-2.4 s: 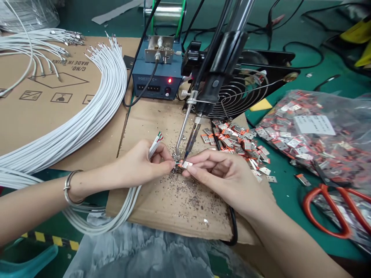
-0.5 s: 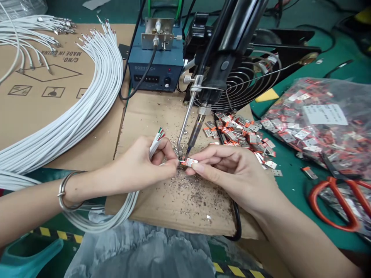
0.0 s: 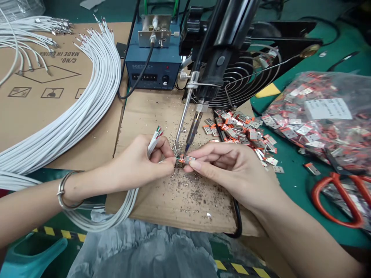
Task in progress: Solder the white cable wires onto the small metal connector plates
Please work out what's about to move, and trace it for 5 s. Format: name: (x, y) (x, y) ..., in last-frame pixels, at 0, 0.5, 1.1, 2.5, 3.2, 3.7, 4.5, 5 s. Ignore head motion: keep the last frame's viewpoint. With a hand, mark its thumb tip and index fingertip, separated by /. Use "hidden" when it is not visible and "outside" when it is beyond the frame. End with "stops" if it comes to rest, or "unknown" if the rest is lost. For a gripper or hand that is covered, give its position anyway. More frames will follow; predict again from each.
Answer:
bundle of white cables: (125, 211) (125, 211) (124, 212) (122, 216) (123, 217) (124, 215) (123, 213) (104, 265)
small metal and orange connector: (188, 160) (187, 160) (189, 160) (186, 162) (188, 161) (188, 162) (186, 161) (202, 209)
left hand: (171, 164)/(169, 167) (172, 163)/(170, 166) (173, 165)/(170, 167) (178, 161)/(172, 167) (176, 160)/(171, 167) (177, 162)/(171, 167) (175, 161)/(172, 166) (191, 209)/(183, 215)
right hand: (187, 165)/(188, 159) (187, 166)/(189, 160) (189, 165)/(189, 160) (184, 168)/(186, 167) (187, 166)/(185, 163) (189, 166)/(188, 163) (186, 166)/(186, 164) (202, 208)/(198, 206)

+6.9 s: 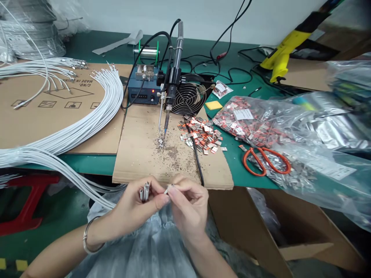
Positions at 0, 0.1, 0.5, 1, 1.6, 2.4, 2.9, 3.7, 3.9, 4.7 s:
bundle of white cables: (99, 198) (98, 199) (92, 200) (96, 196) (85, 175) (126, 175) (128, 171) stops
small metal and orange connector: hidden hidden hidden hidden hidden (174, 142) (167, 137) stops
left hand: (169, 195)/(162, 203) (167, 195)/(161, 203) (162, 202)/(163, 216) (166, 203)/(164, 215) (140, 166)/(134, 177) (161, 143)/(161, 146) stops
right hand: (172, 187)/(174, 197) (185, 181)/(185, 194) (167, 200)/(167, 205) (168, 202)/(170, 199) (190, 134)/(188, 136) (172, 138)/(175, 141) (166, 136)/(167, 138) stops

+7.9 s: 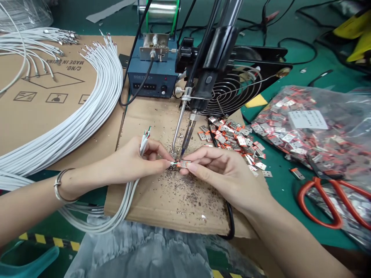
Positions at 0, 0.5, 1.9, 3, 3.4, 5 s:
bundle of white cables: (121, 212) (120, 212) (120, 216) outside outside (121, 215)
small metal and orange connector: (184, 164) (184, 164) (185, 164) (204, 249) (198, 235) (183, 159)
left hand: (172, 166)/(171, 168) (171, 165)/(171, 167) (172, 166)/(170, 171) (186, 262)/(192, 262) (182, 244)/(184, 241) (171, 161)/(169, 166)
right hand: (183, 165)/(184, 164) (182, 166)/(183, 165) (184, 165)/(183, 162) (211, 266)/(204, 261) (201, 245)/(197, 240) (183, 161)/(182, 158)

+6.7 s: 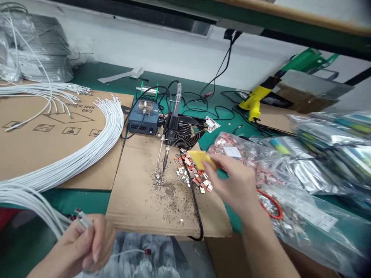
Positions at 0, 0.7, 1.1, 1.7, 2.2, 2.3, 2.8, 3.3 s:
bundle of white cables: (52, 216) (50, 222) (50, 222) (69, 238) (78, 238) (80, 237) (79, 236) (76, 224)
yellow sponge: (200, 159) (175, 185) (181, 184) (218, 147) stops
left hand: (93, 227)/(95, 260) (70, 241)/outside (102, 253)/(108, 261) (159, 239)/(150, 239) (159, 233)/(155, 241) (160, 232)/(155, 243) (162, 235)/(164, 241) (145, 210)/(138, 220)
right hand: (206, 160)/(204, 157) (178, 185)/(175, 185) (188, 183)/(185, 182) (173, 215)/(168, 212) (166, 231)/(164, 236) (164, 227)/(166, 238) (165, 229)/(167, 243) (196, 177)/(191, 174)

